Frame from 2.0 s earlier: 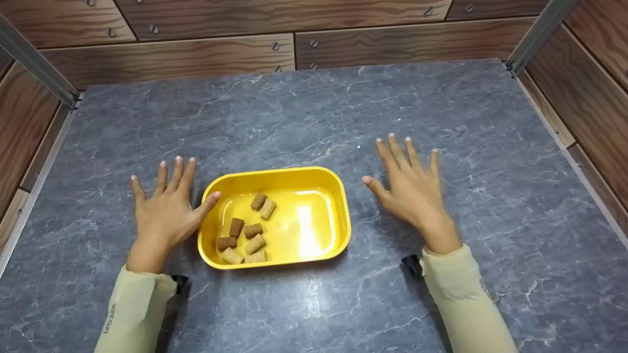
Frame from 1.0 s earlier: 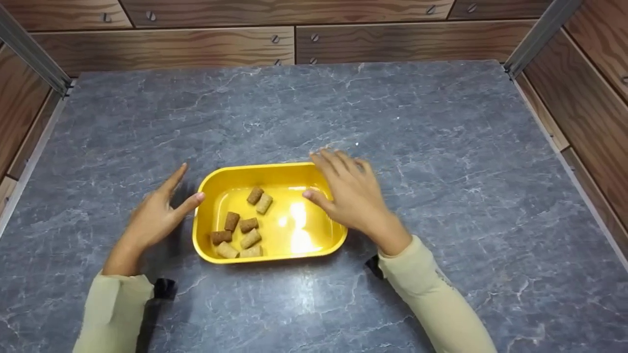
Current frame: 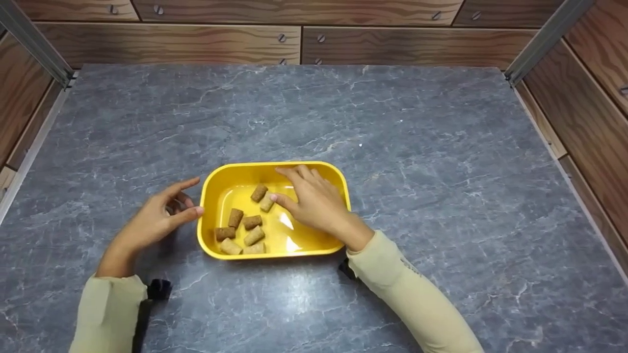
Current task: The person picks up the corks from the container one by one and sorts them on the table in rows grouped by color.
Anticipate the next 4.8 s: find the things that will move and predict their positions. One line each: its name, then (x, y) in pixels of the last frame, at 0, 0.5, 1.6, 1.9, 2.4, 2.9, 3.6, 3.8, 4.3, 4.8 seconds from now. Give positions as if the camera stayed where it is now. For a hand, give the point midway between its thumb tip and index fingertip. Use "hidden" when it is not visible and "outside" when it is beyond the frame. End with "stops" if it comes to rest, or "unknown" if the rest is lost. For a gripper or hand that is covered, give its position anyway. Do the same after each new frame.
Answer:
light tan cork: (267, 203) (267, 203) (267, 201) (271, 196) (291, 183) (319, 168) (361, 165) (364, 170) (367, 179) (368, 183)
right hand: (284, 187) (285, 195) (280, 207) (284, 201) (302, 190) (327, 176) (369, 172) (373, 177) (376, 184) (376, 187)

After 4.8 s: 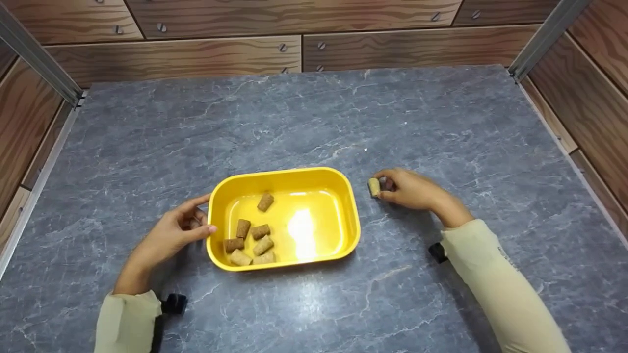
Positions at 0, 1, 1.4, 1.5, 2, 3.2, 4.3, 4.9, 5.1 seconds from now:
light tan cork: (263, 245) (263, 245) (263, 245) (263, 245) (263, 245) (263, 245) (263, 246) (274, 236) (288, 230)
right hand: (383, 191) (383, 176) (366, 173) (359, 175) (320, 191) (277, 230) (279, 247) (289, 238) (303, 231)

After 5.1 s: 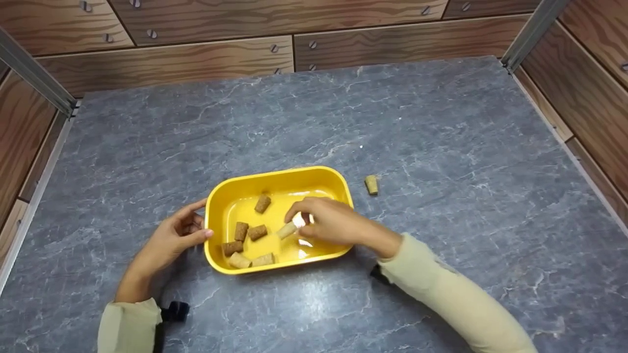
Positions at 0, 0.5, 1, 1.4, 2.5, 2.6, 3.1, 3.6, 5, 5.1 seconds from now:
light tan cork: (286, 230) (332, 202) (384, 196) (391, 202) (394, 203) (393, 203) (394, 203) (393, 186) hidden hidden
right hand: (301, 231) (347, 206) (394, 200) (401, 204) (400, 205) (398, 205) (399, 208) (399, 191) (371, 179) (360, 184)

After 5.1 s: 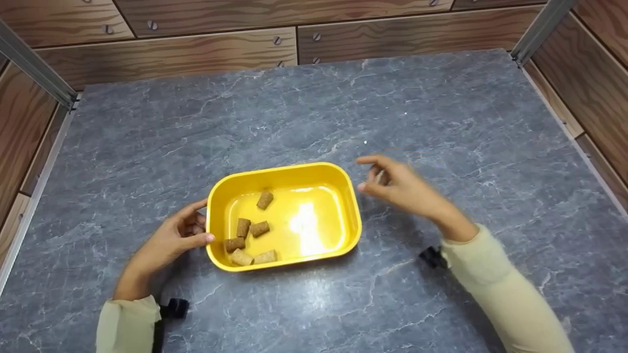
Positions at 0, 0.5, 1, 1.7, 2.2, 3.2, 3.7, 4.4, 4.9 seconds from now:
light tan cork: (265, 257) (265, 257) (265, 257) (265, 257) (265, 257) (267, 257) (272, 245) (324, 205) (377, 187)
right hand: (365, 180) (308, 209) (285, 230) (279, 253) (279, 258) (278, 260) (284, 245) (333, 210) (383, 193)

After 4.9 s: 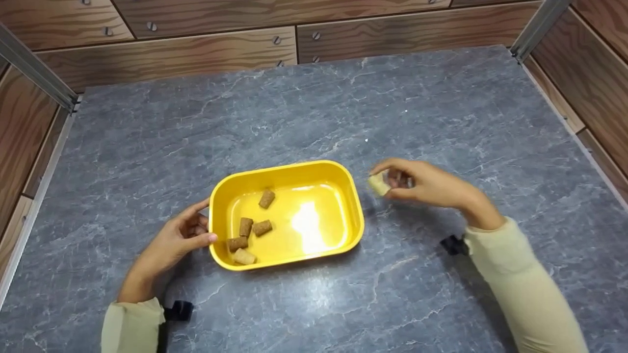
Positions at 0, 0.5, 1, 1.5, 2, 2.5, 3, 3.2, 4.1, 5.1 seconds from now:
light tan cork: (379, 184) (424, 177) (432, 177) (432, 178) (432, 180) (431, 177) (431, 181) (434, 188) (429, 191) (425, 171)
right hand: (385, 191) (429, 183) (437, 183) (438, 183) (435, 185) (432, 184) (434, 184) (441, 184) (435, 194) (432, 177)

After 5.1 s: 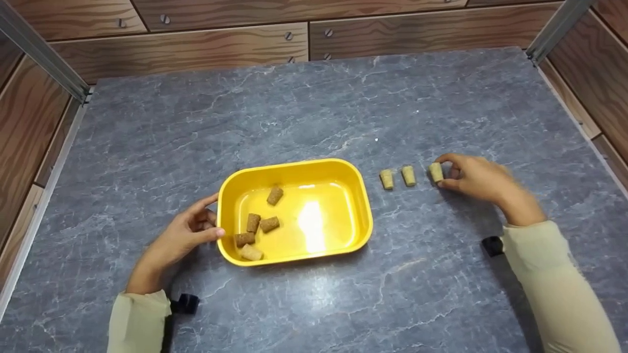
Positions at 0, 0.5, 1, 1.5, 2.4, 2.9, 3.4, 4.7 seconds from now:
right hand: (442, 179) (438, 179) (438, 178) (423, 172) (321, 206) (277, 228) (262, 246) (259, 254)

